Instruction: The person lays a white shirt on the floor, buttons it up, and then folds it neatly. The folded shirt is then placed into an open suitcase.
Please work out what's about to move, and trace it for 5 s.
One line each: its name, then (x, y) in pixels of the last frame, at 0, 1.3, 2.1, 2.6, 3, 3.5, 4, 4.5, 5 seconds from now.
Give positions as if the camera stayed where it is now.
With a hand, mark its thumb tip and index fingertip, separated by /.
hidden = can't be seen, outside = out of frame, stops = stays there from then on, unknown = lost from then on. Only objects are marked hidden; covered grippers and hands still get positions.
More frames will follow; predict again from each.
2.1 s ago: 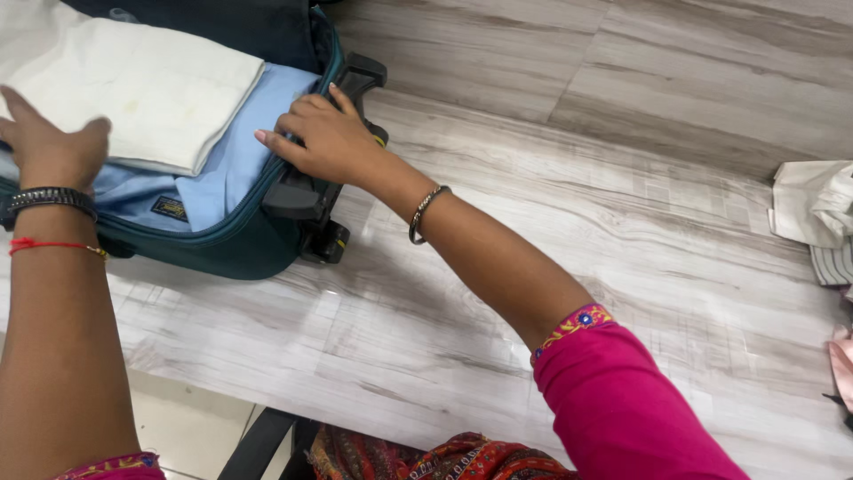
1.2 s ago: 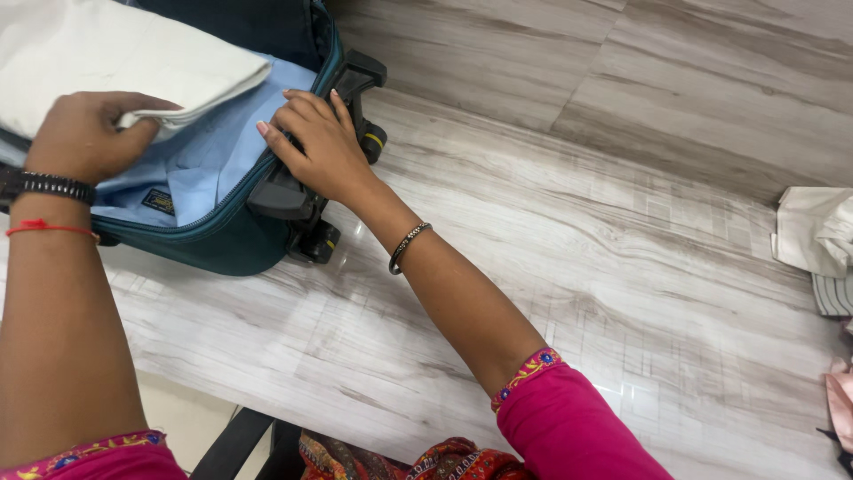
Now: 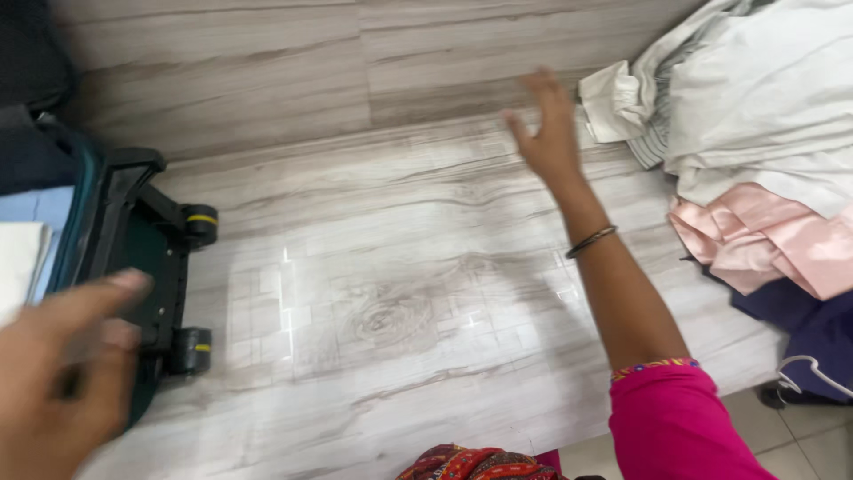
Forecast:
white button-up shirt: (766, 107) (529, 206) (518, 225) (521, 243) (550, 241) (636, 349) (485, 253) (489, 253) (475, 252)
left hand: (138, 347)/(131, 305) (395, 252)/(370, 204) (402, 240)/(399, 236) (380, 292)/(380, 252) (448, 269)/(430, 239) (425, 363)/(477, 298) (339, 179)/(315, 146) (348, 197)/(335, 177) (294, 176)/(307, 177)
right hand: (502, 114)/(520, 82) (525, 268)/(501, 234) (583, 270)/(577, 220) (740, 192)/(746, 169) (786, 234)/(753, 217) outside (545, 130)/(557, 84) (423, 431)/(445, 391) (461, 368)/(467, 359)

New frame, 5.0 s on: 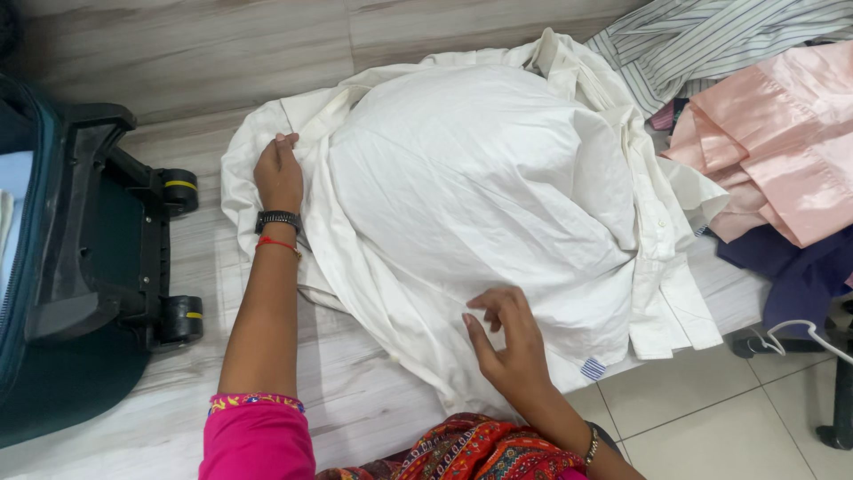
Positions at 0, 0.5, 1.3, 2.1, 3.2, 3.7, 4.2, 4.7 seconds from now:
white button-up shirt: (473, 213) (470, 212) (481, 224) (444, 193) (439, 200) (441, 204) (433, 189) (440, 188)
left hand: (281, 137)/(295, 139) (316, 137)/(298, 131) (274, 92)/(266, 102) (343, 218)/(341, 178) (289, 360)/(284, 350) (288, 240)/(266, 222) (521, 246)/(527, 216) (489, 250)/(496, 210)
right hand: (462, 327)/(467, 317) (437, 383)/(444, 374) (701, 335)/(705, 313) (557, 190)/(563, 186) (565, 203)/(559, 197) (571, 297)/(588, 306) (621, 284)/(603, 267) (852, 461)/(839, 445)

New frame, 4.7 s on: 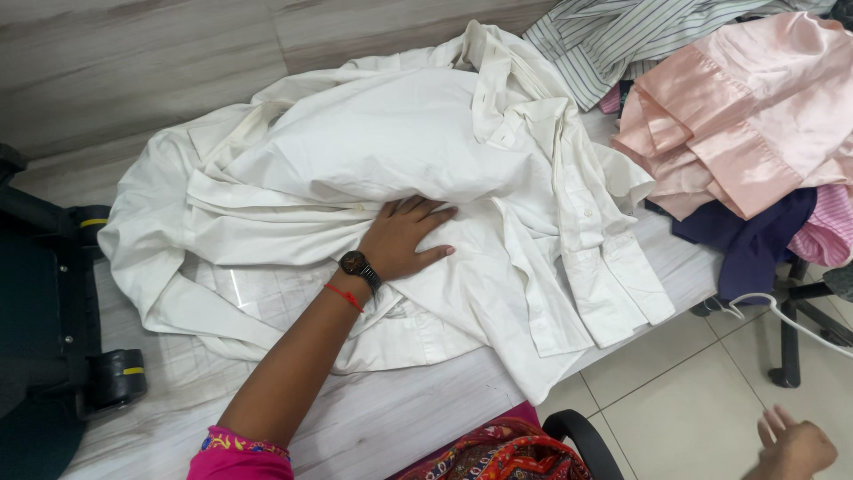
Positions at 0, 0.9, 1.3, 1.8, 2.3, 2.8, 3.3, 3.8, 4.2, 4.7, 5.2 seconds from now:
white button-up shirt: (393, 193) (411, 253) (433, 263) (430, 266) (436, 241) (439, 226) (422, 259) (403, 265) (399, 268) (407, 235) (388, 247)
left hand: (450, 252)/(453, 210) (310, 195)/(310, 179) (286, 185)/(276, 181) (329, 163)/(328, 142) (226, 65)/(238, 80) (192, 67)/(188, 79) (215, 149)/(188, 152) (159, 145)/(153, 141) (220, 161)/(185, 145) (302, 177)/(286, 177) (300, 179)/(287, 177)
right hand: (806, 411)/(793, 397) (496, 342)/(459, 315) (561, 408)/(538, 385) (490, 217)/(491, 169) (667, 143)/(655, 140) (726, 170)/(712, 170) (581, 245)/(599, 211) (427, 346)/(425, 335) (452, 308)/(459, 307) (292, 161)/(304, 155) (313, 149)/(315, 150)

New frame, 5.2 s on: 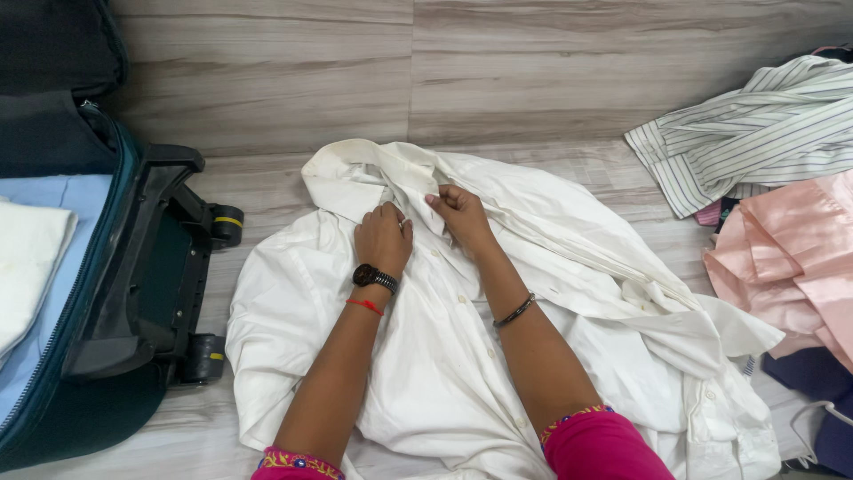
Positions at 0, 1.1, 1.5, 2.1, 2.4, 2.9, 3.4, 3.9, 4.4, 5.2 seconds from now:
white button-up shirt: (473, 300) (466, 310) (467, 310) (465, 307) (465, 308) (481, 312) (477, 323) (475, 320) (477, 314) (472, 307)
left hand: (409, 222)/(399, 219) (407, 221)/(403, 223) (405, 222)/(402, 225) (404, 214)/(400, 222) (409, 215)/(401, 217) (387, 212)/(373, 211) (434, 255)/(419, 248) (434, 250)/(420, 251) (430, 249)/(419, 254) (437, 248)/(427, 252)
right hand: (429, 200)/(428, 201) (416, 218)/(419, 222) (422, 222)/(417, 223) (410, 220)/(415, 219) (425, 210)/(423, 208) (468, 240)/(464, 233) (445, 250)/(452, 242) (436, 246)/(450, 235) (444, 243)/(452, 236) (439, 249)/(442, 245)

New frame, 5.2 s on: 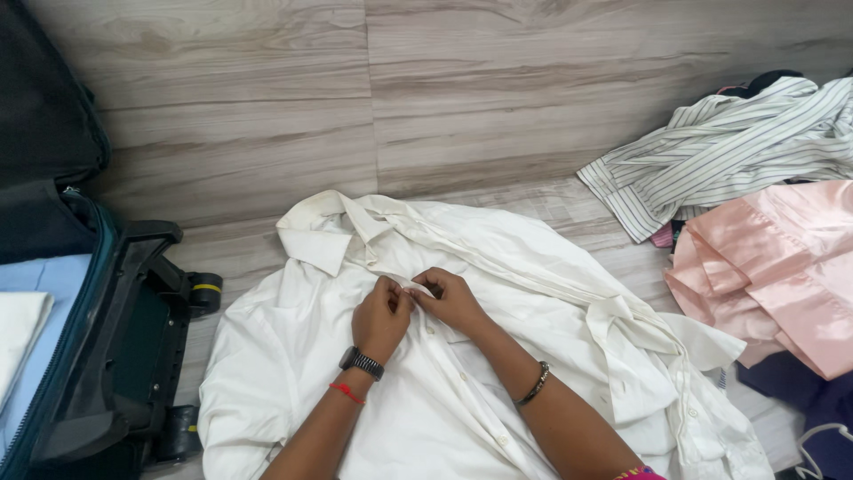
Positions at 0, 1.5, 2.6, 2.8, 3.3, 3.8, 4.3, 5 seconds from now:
left hand: (407, 292)/(398, 296) (397, 296)/(397, 305) (406, 299)/(393, 303) (381, 287)/(369, 267) (354, 260)/(327, 226) (352, 256)/(325, 223) (346, 249)/(328, 227) (352, 269)/(332, 232)
right hand: (410, 292)/(412, 288) (409, 297)/(412, 296) (412, 290)/(412, 290) (446, 260)/(450, 254) (412, 242)/(430, 212) (429, 331)/(450, 329) (496, 376)/(492, 375) outside

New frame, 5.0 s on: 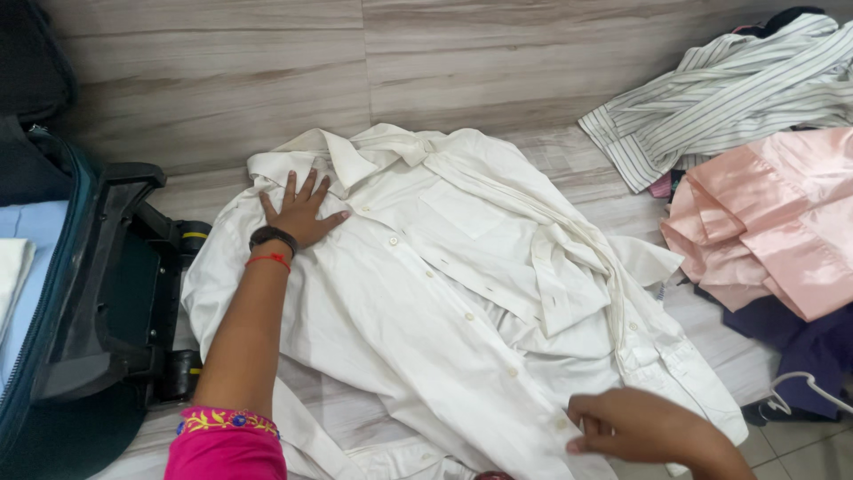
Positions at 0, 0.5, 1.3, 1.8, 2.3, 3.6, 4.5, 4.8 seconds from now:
white button-up shirt: (446, 293) (428, 298) (415, 291) stops
left hand: (347, 216)/(326, 178) (393, 239)/(383, 233) (383, 251)/(370, 251) (382, 243)/(372, 243) (385, 241)/(376, 242) (394, 230)/(392, 232) (387, 225)/(383, 232) (392, 227)/(384, 232)
right hand: (575, 447)/(575, 423) (398, 227)/(399, 217) (391, 232)/(395, 224) (394, 233)/(399, 226) (404, 225)/(411, 222) (408, 229)/(403, 229) (391, 234)/(401, 230) (400, 226)/(401, 224)

